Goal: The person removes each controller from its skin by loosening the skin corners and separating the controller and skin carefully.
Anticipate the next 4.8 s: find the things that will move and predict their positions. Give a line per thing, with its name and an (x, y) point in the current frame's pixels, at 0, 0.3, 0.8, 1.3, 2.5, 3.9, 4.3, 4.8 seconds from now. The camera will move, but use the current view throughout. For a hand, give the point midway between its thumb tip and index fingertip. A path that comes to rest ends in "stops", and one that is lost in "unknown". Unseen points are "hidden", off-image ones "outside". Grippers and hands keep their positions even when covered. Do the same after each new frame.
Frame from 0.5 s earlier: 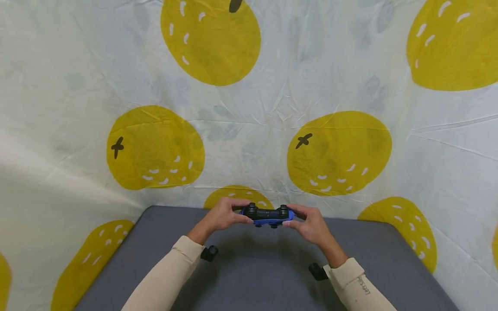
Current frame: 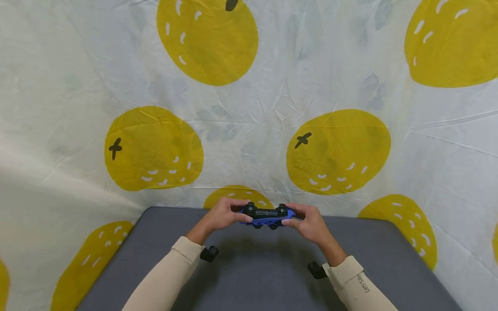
left hand: (256, 212) (257, 211) (257, 213) (257, 213) (257, 217) (257, 220) stops
right hand: (289, 214) (289, 214) (289, 215) (288, 215) (289, 218) (287, 223) stops

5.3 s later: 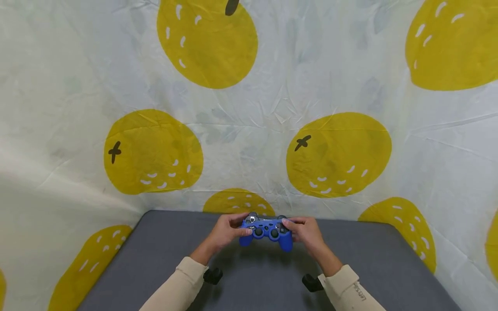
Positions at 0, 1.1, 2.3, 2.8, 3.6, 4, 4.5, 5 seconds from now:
right hand: (288, 222) (288, 221) (290, 226) (290, 227) (290, 229) (290, 232) stops

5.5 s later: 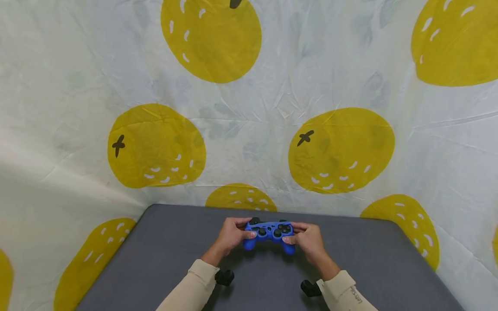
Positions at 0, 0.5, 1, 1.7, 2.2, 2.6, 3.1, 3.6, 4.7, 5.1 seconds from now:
blue silicone controller skin: (269, 232) (268, 234) (268, 237) (268, 239) stops
left hand: (260, 227) (259, 229) (259, 233) (259, 235) stops
right hand: (291, 232) (291, 234) (290, 238) (290, 240) (289, 240) (289, 241) (288, 242) (288, 243) (285, 240) (284, 240)

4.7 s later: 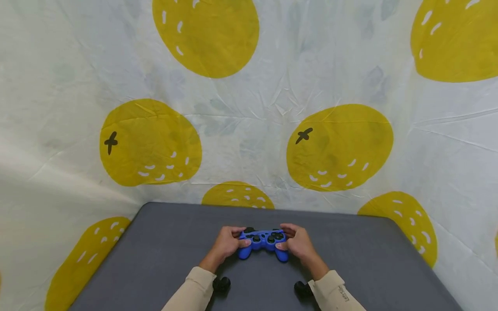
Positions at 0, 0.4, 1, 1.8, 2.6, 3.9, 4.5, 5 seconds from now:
black game controller: (263, 232) (263, 233) (263, 232) (264, 233) (264, 233) (262, 232) (262, 234) (252, 231)
blue silicone controller skin: (263, 241) (263, 241) (264, 241) (264, 242) (264, 241) (263, 242) (261, 243) (253, 244)
right hand: (283, 239) (282, 239) (283, 238) (283, 241) (285, 246) (279, 235) (274, 241) (261, 236)

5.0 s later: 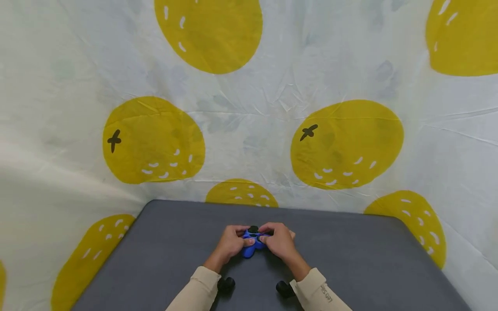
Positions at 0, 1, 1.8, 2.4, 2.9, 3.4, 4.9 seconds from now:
black game controller: (255, 230) (256, 228) (270, 237) (268, 234) (267, 233) (266, 235) (259, 234)
blue silicone controller skin: (256, 243) (254, 242) (270, 246) (268, 245) (268, 243) (266, 243) (258, 244)
left hand: (258, 235) (258, 232) (260, 245) (256, 245) (257, 252) (254, 250) (248, 247)
right hand: (264, 235) (273, 240) (291, 253) (289, 252) (292, 254) (289, 255) (281, 253)

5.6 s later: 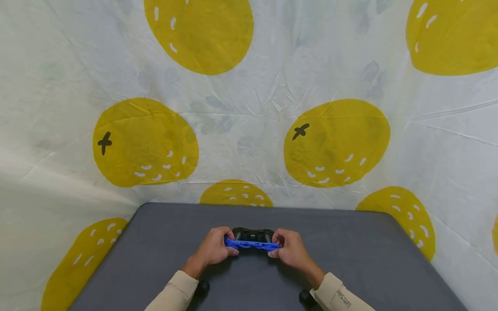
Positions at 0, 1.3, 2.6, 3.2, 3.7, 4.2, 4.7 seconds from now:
blue silicone controller skin: (254, 245) (252, 251) (253, 246) (258, 244) (259, 248) (258, 257) (259, 269)
left hand: (241, 248) (242, 251) (245, 244) (247, 237) (248, 237) (251, 239) (254, 241)
right hand: (276, 251) (277, 253) (274, 244) (276, 237) (275, 240) (274, 242) (276, 256)

